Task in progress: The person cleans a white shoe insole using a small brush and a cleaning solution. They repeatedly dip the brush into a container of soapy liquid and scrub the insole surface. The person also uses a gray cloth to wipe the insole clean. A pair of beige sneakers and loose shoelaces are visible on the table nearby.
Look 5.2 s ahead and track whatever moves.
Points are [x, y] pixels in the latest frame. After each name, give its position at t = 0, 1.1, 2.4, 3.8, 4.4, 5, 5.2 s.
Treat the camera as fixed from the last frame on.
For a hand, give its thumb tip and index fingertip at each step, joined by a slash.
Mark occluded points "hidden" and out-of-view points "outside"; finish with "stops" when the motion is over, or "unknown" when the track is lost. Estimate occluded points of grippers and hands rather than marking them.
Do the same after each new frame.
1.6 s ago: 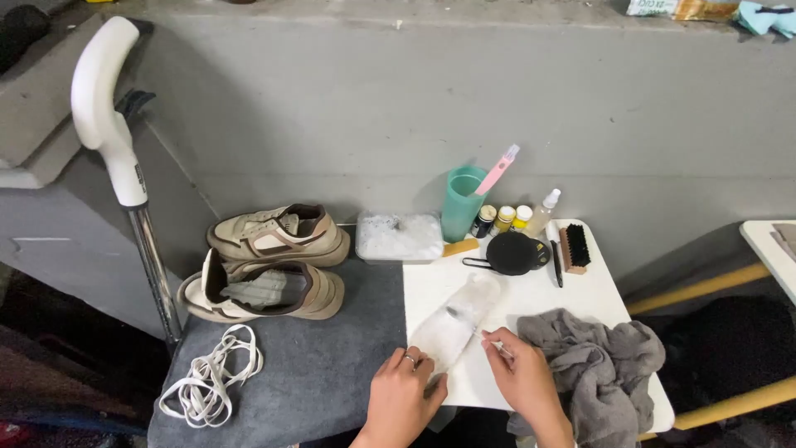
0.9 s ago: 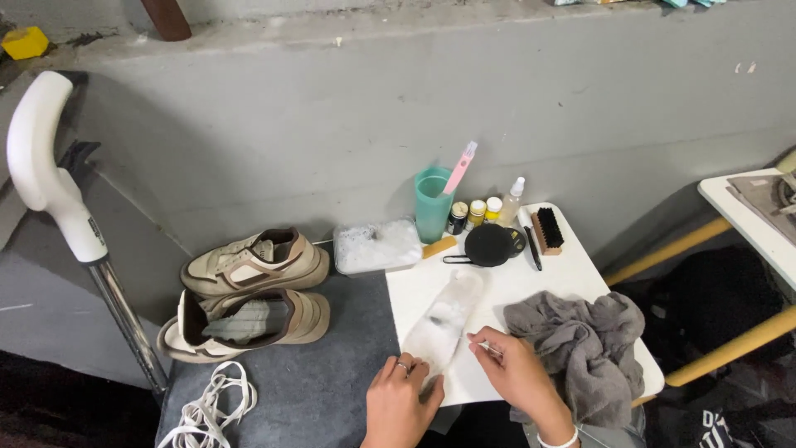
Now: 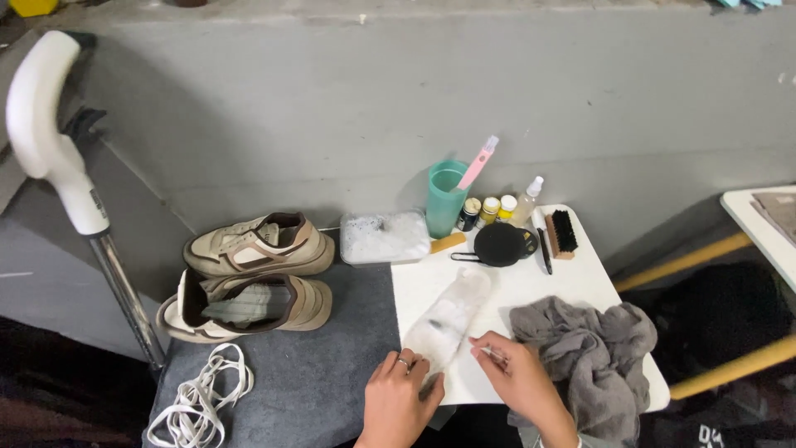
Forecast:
right hand: [473, 350]/[472, 363] [478, 345]/[472, 343] [482, 345]/[476, 347] [476, 351]/[473, 359] [475, 353]/[478, 366] [478, 350]/[482, 362] [481, 351]/[475, 357]

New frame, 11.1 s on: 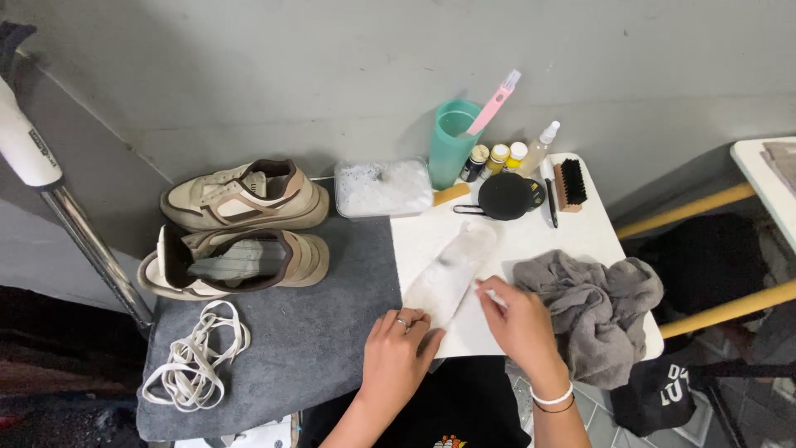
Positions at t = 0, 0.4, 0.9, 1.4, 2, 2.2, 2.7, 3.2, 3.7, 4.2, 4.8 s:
small white toothbrush: [473, 280] [473, 280] [469, 292] [473, 287] [469, 288] [460, 292] [474, 282] [463, 293] [471, 285] stops
left hand: [441, 332]/[428, 322] [440, 329]/[422, 315] [437, 322]/[412, 289] stops
right hand: [481, 296]/[475, 295] [482, 296]/[480, 294] [479, 308]/[472, 306] [481, 303]/[474, 299] [476, 305]/[467, 299] [470, 308]/[464, 311] [484, 296]/[479, 297] [471, 307]/[466, 309] [479, 298]/[472, 298] [478, 300]/[473, 299] [482, 294]/[483, 302]

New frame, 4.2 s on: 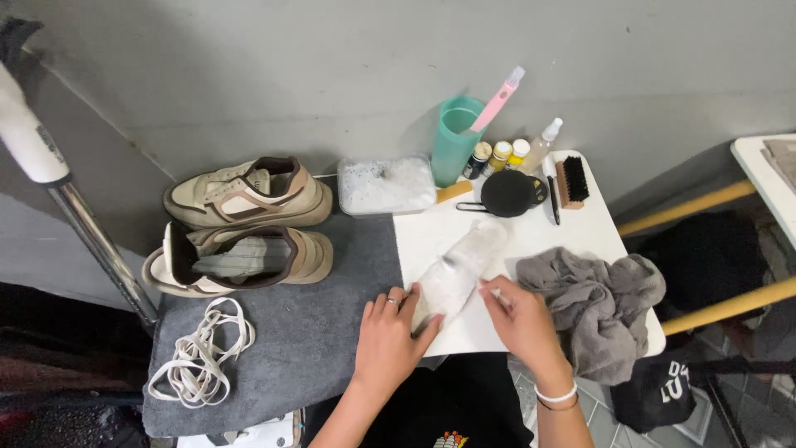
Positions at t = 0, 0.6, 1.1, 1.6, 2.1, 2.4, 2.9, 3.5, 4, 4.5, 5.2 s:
left hand: [440, 318]/[416, 286] [448, 327]/[416, 287] stops
right hand: [482, 296]/[476, 296] [485, 291]/[486, 298] [483, 297]/[482, 305] [481, 302]/[479, 309] [478, 305]/[476, 311] [485, 292]/[481, 294] [492, 293]/[488, 292] [476, 302]/[476, 313] [478, 300]/[472, 306] [485, 295]/[477, 295] [492, 293]/[486, 291]

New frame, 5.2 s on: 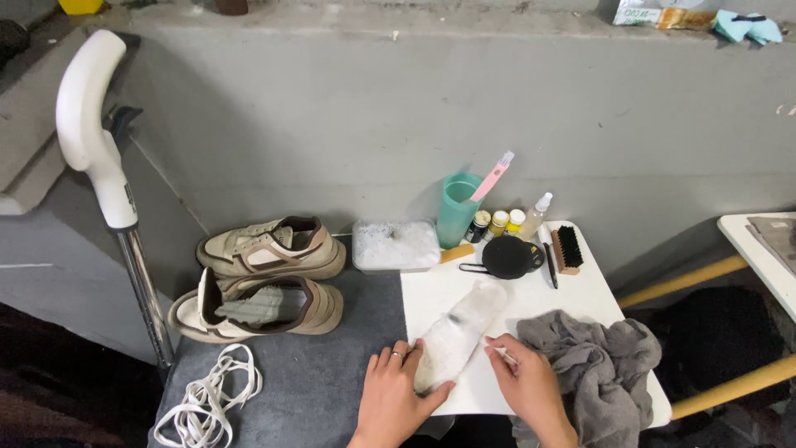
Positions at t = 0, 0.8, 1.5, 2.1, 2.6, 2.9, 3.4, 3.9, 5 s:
small white toothbrush: [481, 339] [472, 353] [475, 352] [479, 350] [480, 342] stops
right hand: [490, 352]/[485, 351] [480, 363]/[480, 372] [483, 369]/[480, 376] [486, 362]/[486, 374] [488, 359]/[481, 357] [483, 361]/[484, 369] [484, 362]/[478, 361] [484, 359]/[480, 365] [483, 358]/[478, 351]

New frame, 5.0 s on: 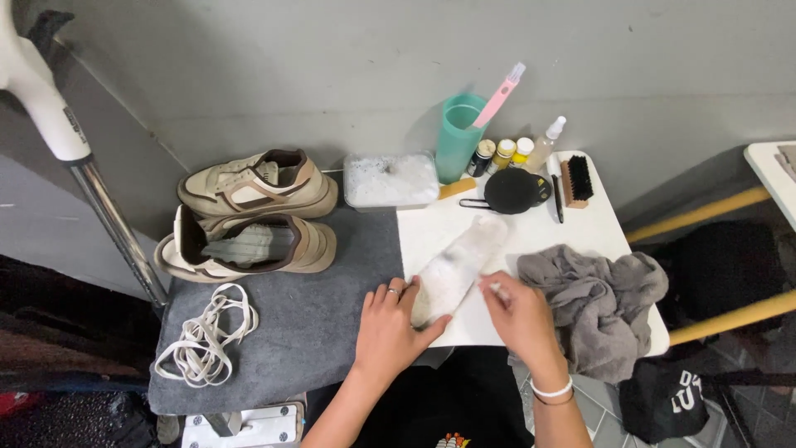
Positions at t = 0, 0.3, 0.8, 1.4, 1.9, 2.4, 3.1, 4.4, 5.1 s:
small white toothbrush: [475, 277] [473, 279] [484, 268] [502, 268] [494, 267] [479, 270] stops
gray cloth: [597, 304] [597, 304] [597, 304] [610, 300] [624, 297] stops
right hand: [482, 291]/[477, 285] [478, 292]/[476, 301] [489, 284]/[485, 276] [513, 283]/[504, 272] [504, 284]/[500, 272] [486, 283]/[484, 283] stops

